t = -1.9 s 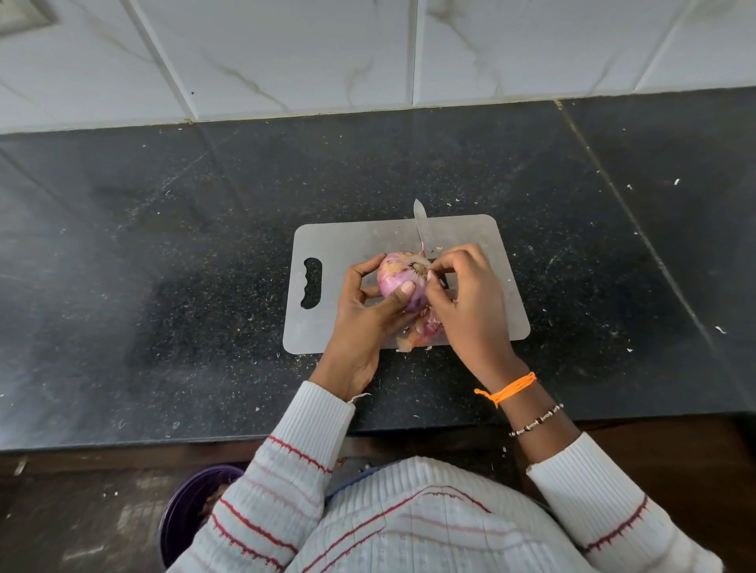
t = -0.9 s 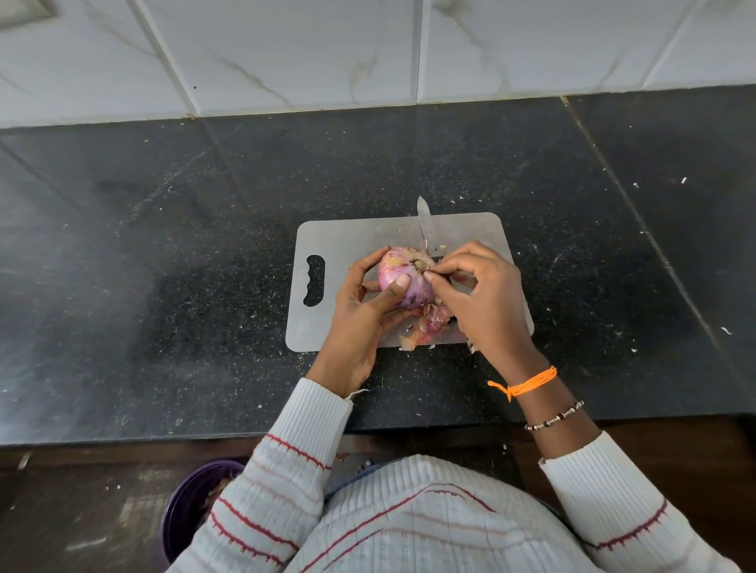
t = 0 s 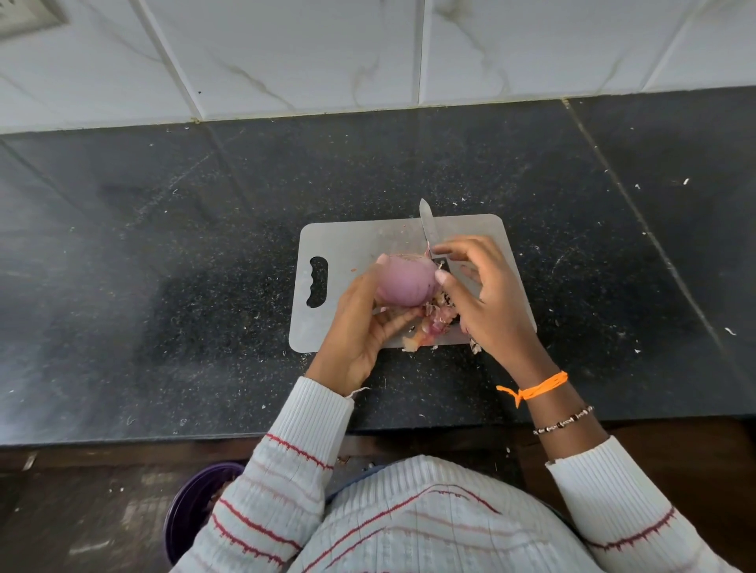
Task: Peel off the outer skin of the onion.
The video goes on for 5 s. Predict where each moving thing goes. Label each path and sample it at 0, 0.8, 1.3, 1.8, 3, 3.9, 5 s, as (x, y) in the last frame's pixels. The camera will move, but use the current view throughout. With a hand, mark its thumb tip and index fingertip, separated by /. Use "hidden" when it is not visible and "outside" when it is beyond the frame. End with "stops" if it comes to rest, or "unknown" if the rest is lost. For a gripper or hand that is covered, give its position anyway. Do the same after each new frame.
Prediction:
red onion: (408, 280) (415, 295) (417, 295) (414, 286) (416, 284) (426, 274) (429, 287)
left hand: (386, 259)/(404, 272) (402, 266)/(407, 284) (409, 270)/(405, 287) (394, 264)/(409, 277) (406, 264)/(415, 266) (444, 297)/(417, 251) (420, 269)/(424, 268)
right hand: (435, 273)/(430, 257) (430, 266)/(409, 262) (428, 262)/(409, 268) (418, 271)/(404, 245) (428, 278)/(421, 242) (442, 256)/(436, 244) (437, 274)/(425, 253)

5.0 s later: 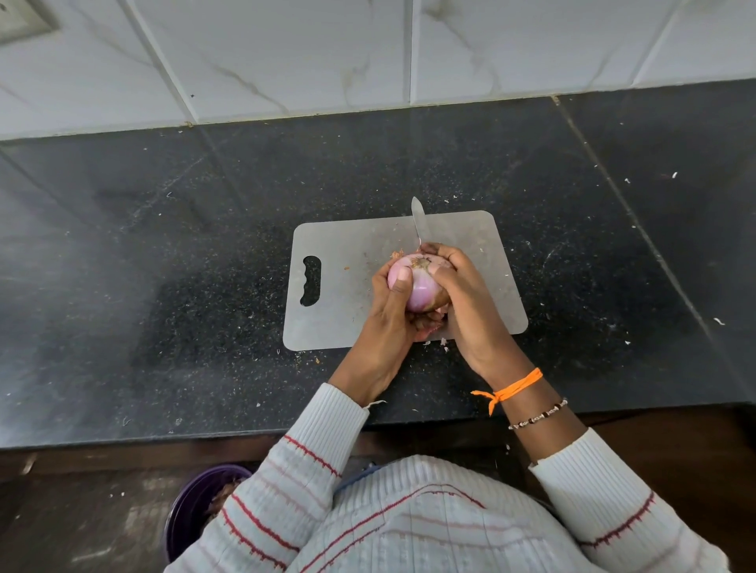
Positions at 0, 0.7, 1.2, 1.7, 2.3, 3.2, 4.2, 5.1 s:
left hand: (409, 265)/(415, 264) (374, 259)/(447, 295) (399, 259)/(442, 295) (379, 256)/(451, 311) (407, 267)/(438, 291) (386, 266)/(429, 291) (388, 260)/(445, 299) (397, 270)/(419, 269)
right hand: (426, 269)/(414, 249) (430, 281)/(413, 251) (428, 257)/(414, 261) (424, 282)/(408, 250) (442, 260)/(422, 252) (415, 283)/(406, 254) (422, 274)/(420, 250) (411, 291)/(422, 248)

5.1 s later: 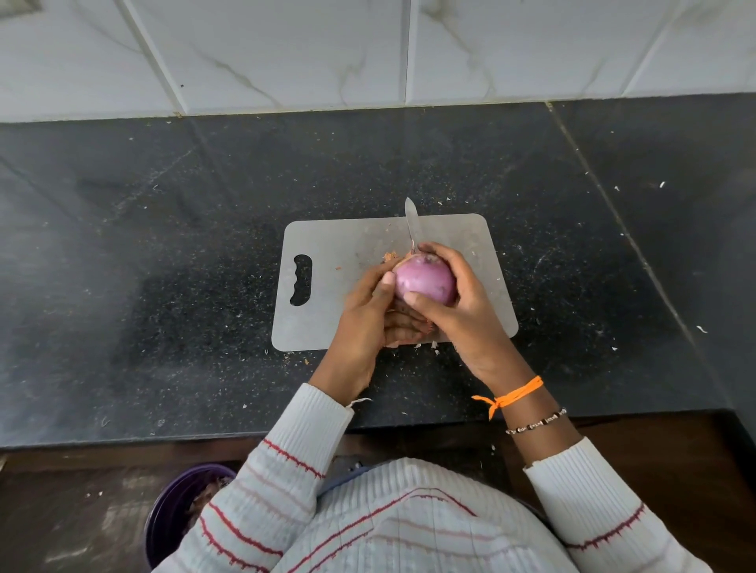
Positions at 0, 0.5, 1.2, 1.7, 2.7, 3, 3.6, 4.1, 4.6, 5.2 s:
red onion: (424, 281) (429, 283) (406, 292) (419, 291) (422, 289) (421, 290) (429, 289) (429, 289) (447, 288) (445, 291)
left hand: (390, 272)/(412, 271) (394, 275)/(412, 261) (366, 267)/(382, 281) (416, 267)/(412, 263) (418, 291)/(416, 249) (420, 300)/(411, 249) (422, 293)/(422, 279) (402, 279)/(406, 281) (385, 260)/(393, 277) (448, 301)/(433, 267)
right hand: (404, 294)/(415, 250) (458, 255)/(430, 245) (422, 273)/(405, 259) (440, 270)/(401, 268) (445, 265)/(401, 267) (442, 269)/(399, 272) (453, 267)/(408, 268) (448, 270)/(406, 271) (475, 265)/(411, 284) (462, 267)/(410, 290)

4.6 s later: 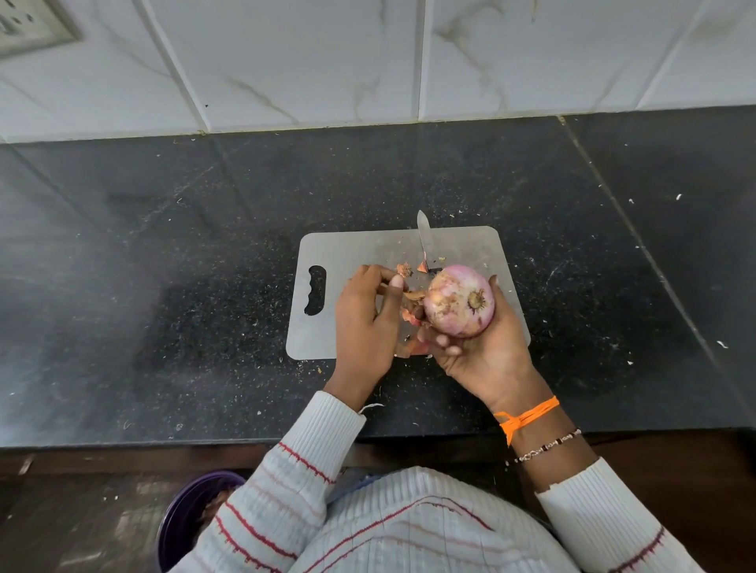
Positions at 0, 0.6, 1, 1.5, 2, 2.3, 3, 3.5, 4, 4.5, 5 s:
red onion: (458, 300) (456, 303) (451, 303) (454, 298) (456, 296) (457, 297) (440, 284) (429, 289) (411, 289) (411, 293) (410, 295)
left hand: (397, 272)/(405, 289) (458, 312)/(443, 279) (431, 286)/(435, 281) (431, 287)/(428, 270) (439, 283)/(429, 273) (407, 273)/(409, 274) (394, 271)/(428, 261) (423, 298)/(426, 274) (424, 310)/(408, 268) (423, 297)/(412, 273) (421, 306)/(415, 273)
right hand: (486, 277)/(422, 295) (473, 280)/(421, 302) (470, 281)/(419, 303) (471, 276)/(420, 291) (471, 278)/(423, 288) (476, 281)/(428, 290) (432, 324)/(448, 254) (444, 315)/(436, 258) (435, 286)/(436, 278) (481, 275)/(464, 291) (452, 290)/(436, 294)

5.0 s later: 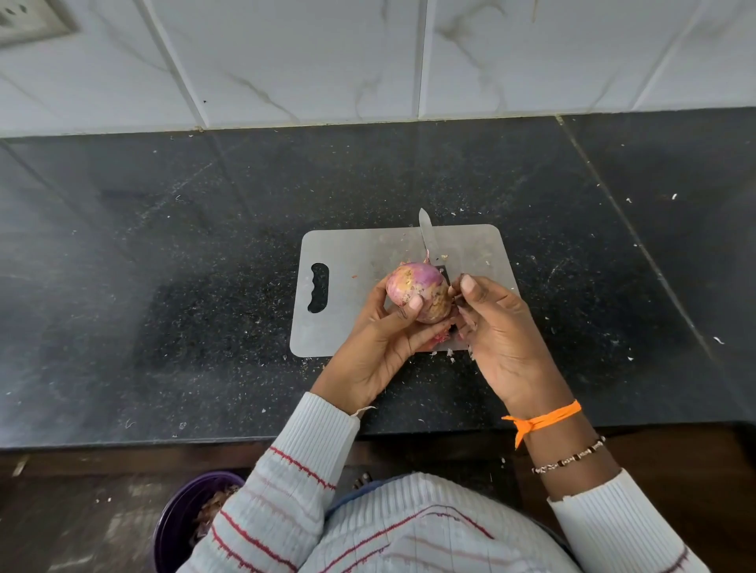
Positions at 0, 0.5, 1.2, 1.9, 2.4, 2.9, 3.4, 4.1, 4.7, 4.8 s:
left hand: (432, 302)/(421, 270) (432, 304)/(421, 272) (434, 314)/(421, 272) (450, 321)/(420, 251) (459, 317)/(420, 262) (437, 289)/(421, 258) (387, 281)/(436, 287) (426, 294)/(441, 293) (420, 304)/(422, 284) (421, 304)/(423, 284)
right hand: (462, 285)/(446, 290) (464, 287)/(460, 300) (471, 277)/(467, 303) (420, 298)/(432, 256) (433, 273)/(427, 257) (448, 281)/(431, 258) (409, 338)/(422, 264) (420, 323)/(439, 263) (430, 325)/(438, 261) (428, 325)/(432, 263)

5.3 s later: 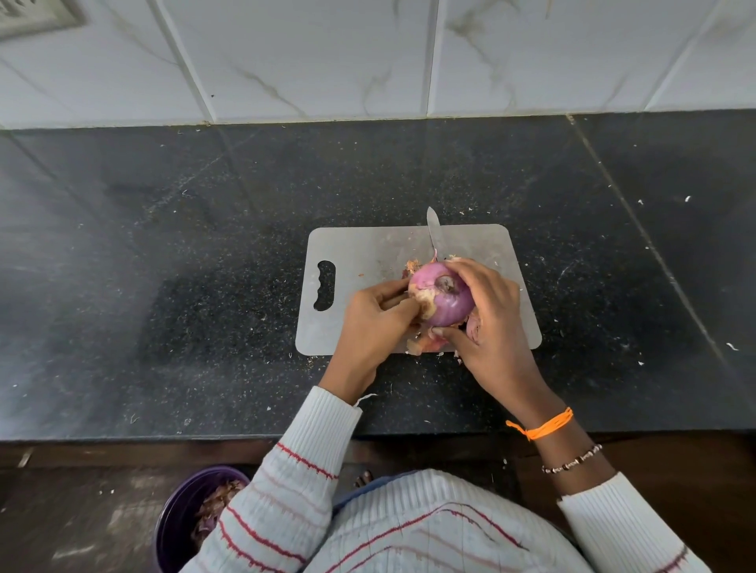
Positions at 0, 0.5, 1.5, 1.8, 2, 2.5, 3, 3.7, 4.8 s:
red onion: (441, 294) (438, 300) (452, 295) (452, 299) (454, 297) (459, 295) (469, 297) (455, 304) (467, 300)
left hand: (416, 310)/(420, 285) (429, 308)/(436, 298) (429, 293)/(430, 286) (432, 294)/(431, 288) (425, 284)/(422, 279) (409, 292)/(412, 291) (443, 282)/(451, 275) (443, 314)/(445, 296) (444, 307)/(450, 313)
right hand: (432, 328)/(447, 264) (434, 333)/(444, 269) (435, 327)/(457, 267) (431, 331)/(457, 268) (431, 326)/(460, 268) (431, 325)/(474, 268) (436, 320)/(478, 262) (434, 324)/(462, 269) (442, 314)/(475, 266)

